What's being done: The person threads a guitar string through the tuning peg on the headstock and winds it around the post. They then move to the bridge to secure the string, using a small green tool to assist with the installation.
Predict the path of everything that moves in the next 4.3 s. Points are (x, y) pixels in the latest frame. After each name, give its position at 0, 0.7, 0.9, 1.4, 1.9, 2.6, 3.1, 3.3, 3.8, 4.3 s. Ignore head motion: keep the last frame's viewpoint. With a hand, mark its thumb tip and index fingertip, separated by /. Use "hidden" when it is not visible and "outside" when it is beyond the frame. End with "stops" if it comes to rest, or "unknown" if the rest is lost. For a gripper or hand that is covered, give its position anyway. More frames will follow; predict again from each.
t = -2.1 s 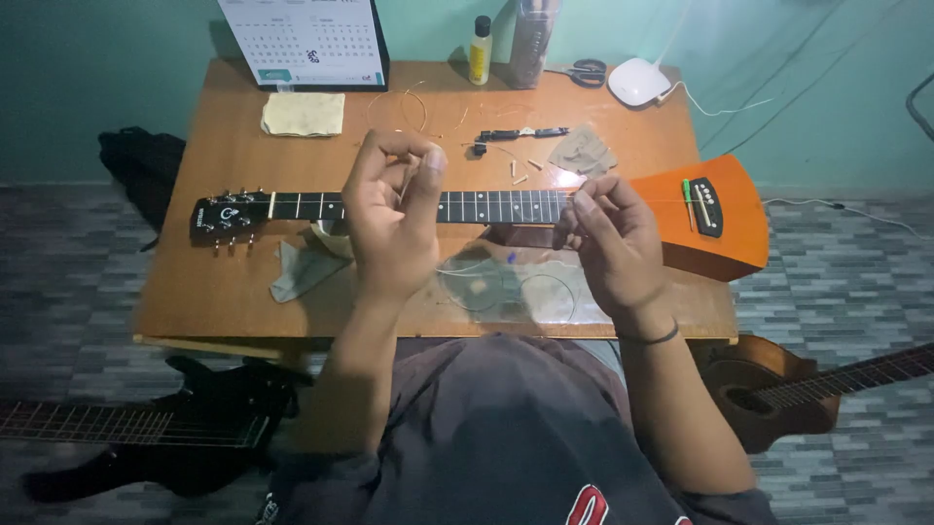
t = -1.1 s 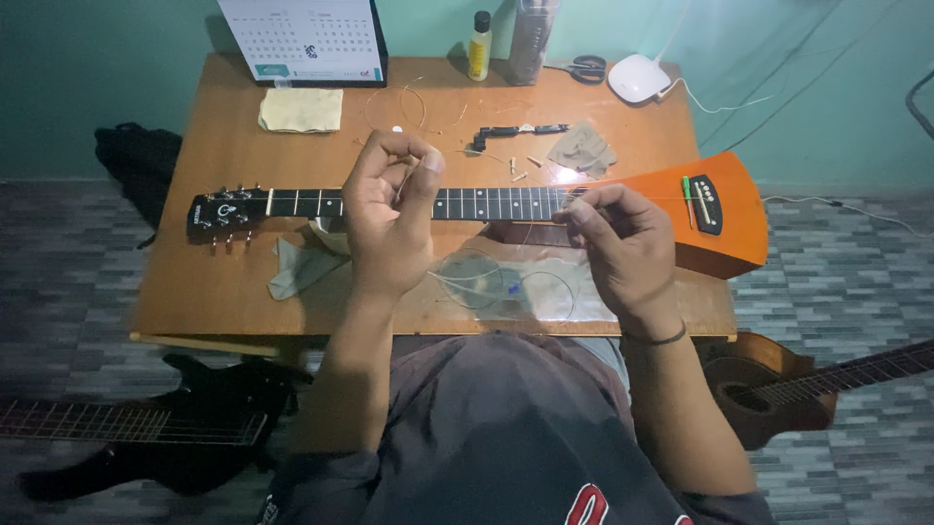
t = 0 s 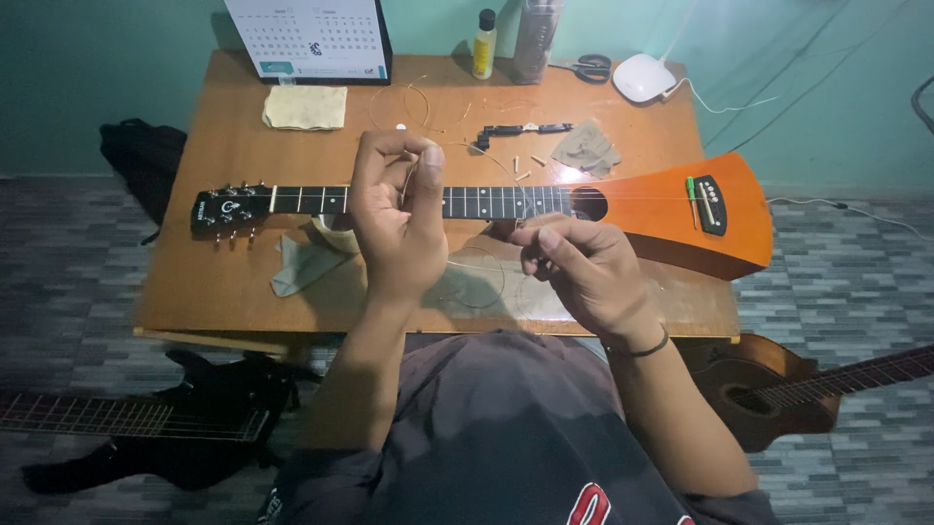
guitar string with blue tag: (482, 197) (495, 238) (518, 219) (541, 224) (542, 222) (545, 219) (541, 232) (548, 231) (545, 242) (547, 242)
left hand: (430, 148)/(434, 151) (448, 180)/(443, 146) (504, 217)/(507, 177) (530, 219)/(536, 214) (495, 195)/(494, 214) (531, 227)/(542, 208) (524, 217)/(514, 229) (523, 218)/(515, 229) (523, 222)/(521, 228) (524, 212)/(524, 229)
right hand: (544, 234)/(522, 240) (545, 209)/(533, 199) (533, 204)/(524, 200) (528, 272)/(529, 249) (527, 221)/(562, 210) (553, 236)/(561, 248) (556, 221)/(559, 241) (565, 221)/(565, 234) (574, 222)/(544, 196) (581, 238)/(563, 230)

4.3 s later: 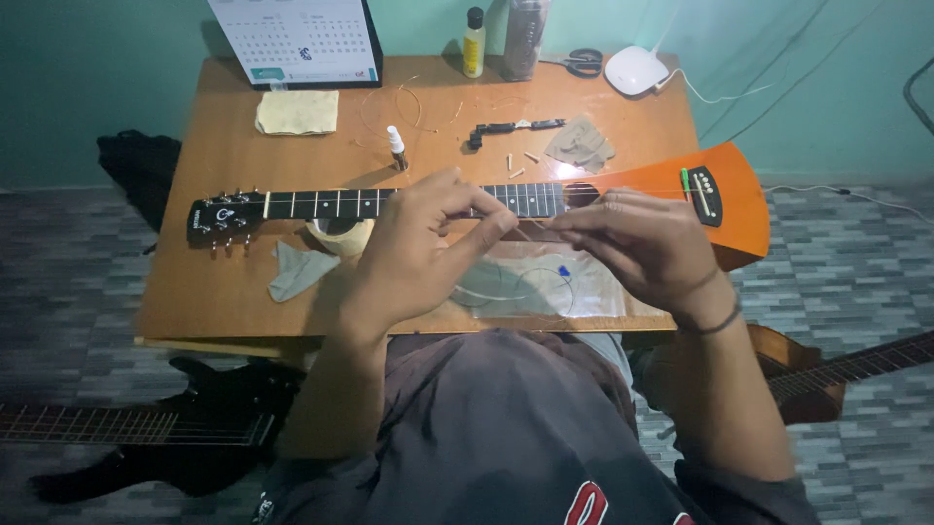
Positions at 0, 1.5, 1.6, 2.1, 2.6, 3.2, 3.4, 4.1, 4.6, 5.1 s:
guitar string with blue tag: (534, 241) (545, 221) (540, 221) (532, 225) (538, 235) (514, 255) (514, 271) (541, 236) (537, 228) (536, 226)
left hand: (507, 211)/(510, 228) (534, 242)/(538, 233) (521, 228)/(523, 232) (503, 207)/(510, 225) (503, 211)/(507, 220) (490, 218)/(475, 242) (494, 227)/(481, 248) (527, 250)/(522, 247) (515, 243)/(522, 227) (490, 263)/(519, 236)
right hand: (569, 235)/(551, 227) (587, 226)/(548, 227) (582, 229)/(550, 234) (563, 224)/(556, 216) (606, 207)/(575, 223) (546, 237)/(526, 244) (546, 256)/(536, 279) (568, 207)/(554, 221) (572, 222)/(563, 209) (570, 210)/(564, 202)

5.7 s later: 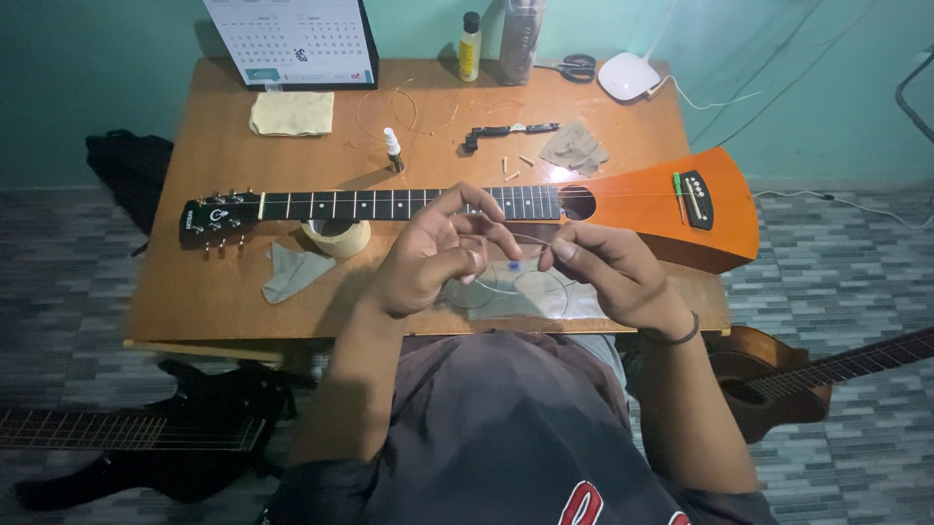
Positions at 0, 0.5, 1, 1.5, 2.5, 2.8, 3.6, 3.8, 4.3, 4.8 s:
guitar string with blue tag: (525, 245) (532, 239) (532, 231) (532, 231) (533, 255) (534, 252) (543, 237) stops
left hand: (483, 257)/(499, 217) (528, 265)/(531, 230) (522, 234)/(524, 228) (499, 211)/(507, 219) (507, 220)/(500, 254) (501, 224)/(496, 249) (514, 233)/(495, 247) (513, 232)/(488, 246) (505, 217)/(487, 243) (518, 237)/(497, 257)
right hand: (560, 242)/(544, 270) (557, 224)/(551, 269) (570, 226)/(551, 209) (573, 240)/(565, 213) (549, 251)/(551, 272) (617, 216)/(600, 243) (561, 247)/(590, 234) (565, 242)/(579, 229) (614, 240)/(577, 274) (561, 220)/(605, 253)

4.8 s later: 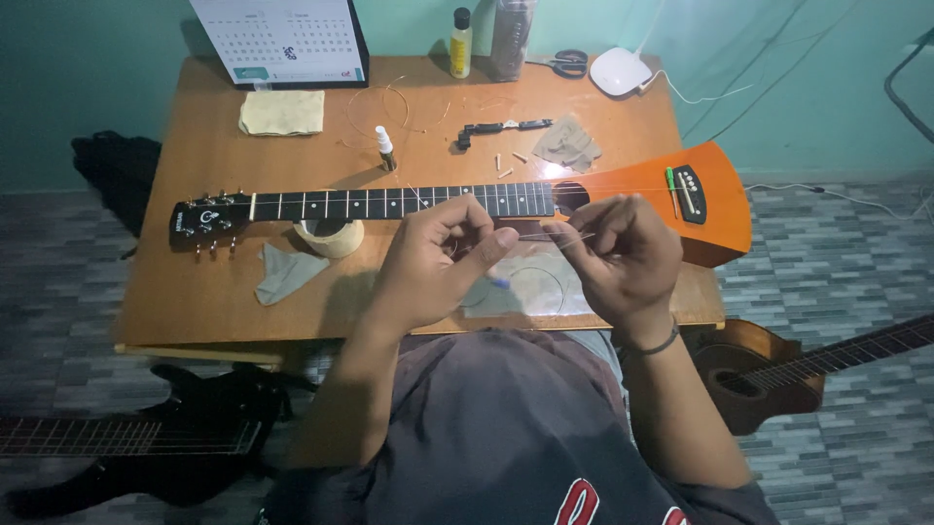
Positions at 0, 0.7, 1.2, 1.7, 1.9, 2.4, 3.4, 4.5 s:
guitar string with blue tag: (534, 238) (536, 243) (536, 232) (535, 231) (542, 239) (548, 252) (529, 232) (539, 237)
left hand: (513, 234)/(492, 254) (504, 227)/(485, 252) (511, 232)/(525, 229) (503, 221)/(526, 222) (509, 232)/(513, 223) (501, 236)/(509, 226) (485, 241)/(493, 258) (493, 233)/(475, 221)
right hand: (556, 216)/(600, 249) (556, 251)/(578, 257) (552, 227)/(562, 228) (564, 243)/(565, 236) (564, 262)/(577, 260) (574, 294)/(601, 293) (562, 243)/(556, 232) (582, 225)/(575, 231)

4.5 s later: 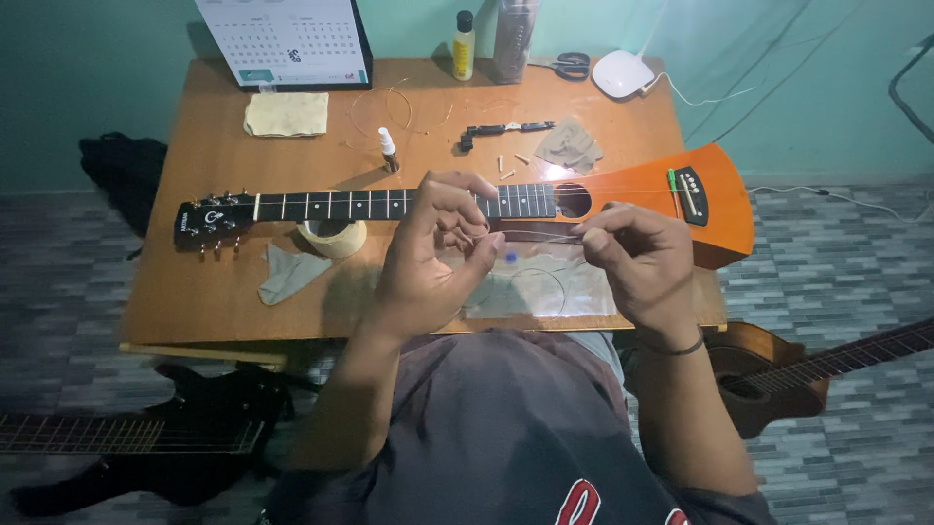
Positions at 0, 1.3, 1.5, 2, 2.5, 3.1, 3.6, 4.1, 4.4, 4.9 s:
guitar string with blue tag: (540, 238) (554, 236) (559, 236) (555, 228) (560, 231) (551, 232) (541, 235) (534, 239) (535, 256) (531, 266)
left hand: (494, 233)/(475, 221) (510, 241)/(481, 217) (515, 244)/(497, 222) (495, 235)/(510, 226) (498, 249)/(518, 239) (513, 277)/(524, 269) (525, 283)/(510, 283) (509, 239)/(495, 279) (519, 291)/(507, 304) (514, 264)/(481, 296)
right hand: (583, 226)/(576, 231) (591, 228)/(589, 226) (601, 225)/(594, 228) (608, 214)/(602, 221) (615, 212)/(605, 218) (596, 210)/(587, 216) (573, 215)/(570, 221) (564, 229)/(564, 235) (563, 240)/(564, 244) (555, 263)/(555, 238)

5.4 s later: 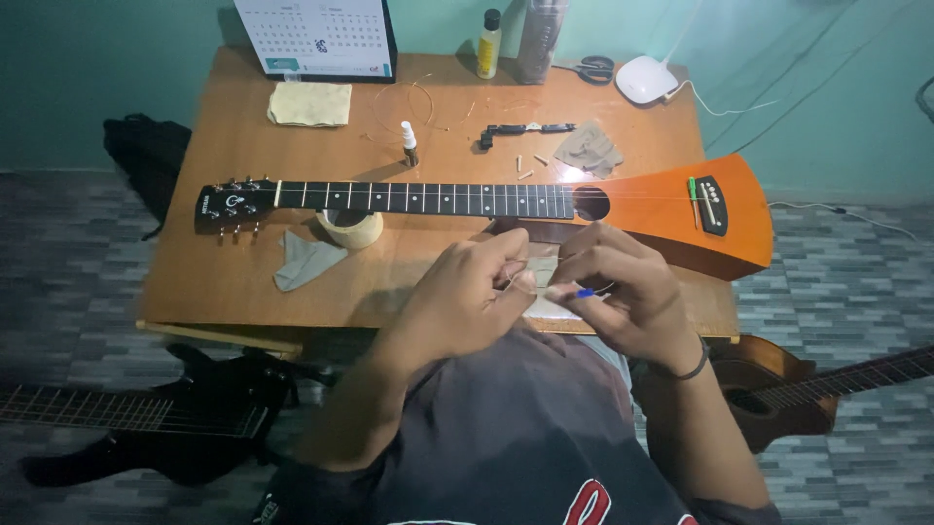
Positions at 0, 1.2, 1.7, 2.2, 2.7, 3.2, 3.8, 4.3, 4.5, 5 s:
guitar string with blue tag: (562, 289) (576, 269) (557, 246) (570, 231) (660, 309) (637, 302) (607, 298) (543, 282) (539, 283) (579, 307)
coiled bronze guitar string: hidden hidden hidden (513, 254) (492, 262) (478, 262) (430, 263) (395, 262) stops
thin coiled steel guitar string: (552, 293) (552, 293) (552, 293) (552, 293) (565, 296) (576, 298) (495, 286) (459, 276) stops
left hand: (533, 269)/(499, 284) (540, 243)/(512, 302) (517, 238)/(500, 288) (519, 253)/(523, 278) (501, 277)/(506, 272) (542, 323)/(553, 306) (486, 303)/(481, 292) (455, 306)/(449, 287) (458, 307)/(454, 285) (461, 312)/(461, 286)
right hand: (544, 290)/(549, 287) (580, 255)/(595, 249) (582, 270)/(590, 261) (594, 256)/(595, 245) (691, 301)/(689, 297) (660, 290)/(657, 288) (639, 294)/(636, 290) (560, 285)/(558, 279) (564, 287)/(563, 283) (595, 309)/(588, 295)

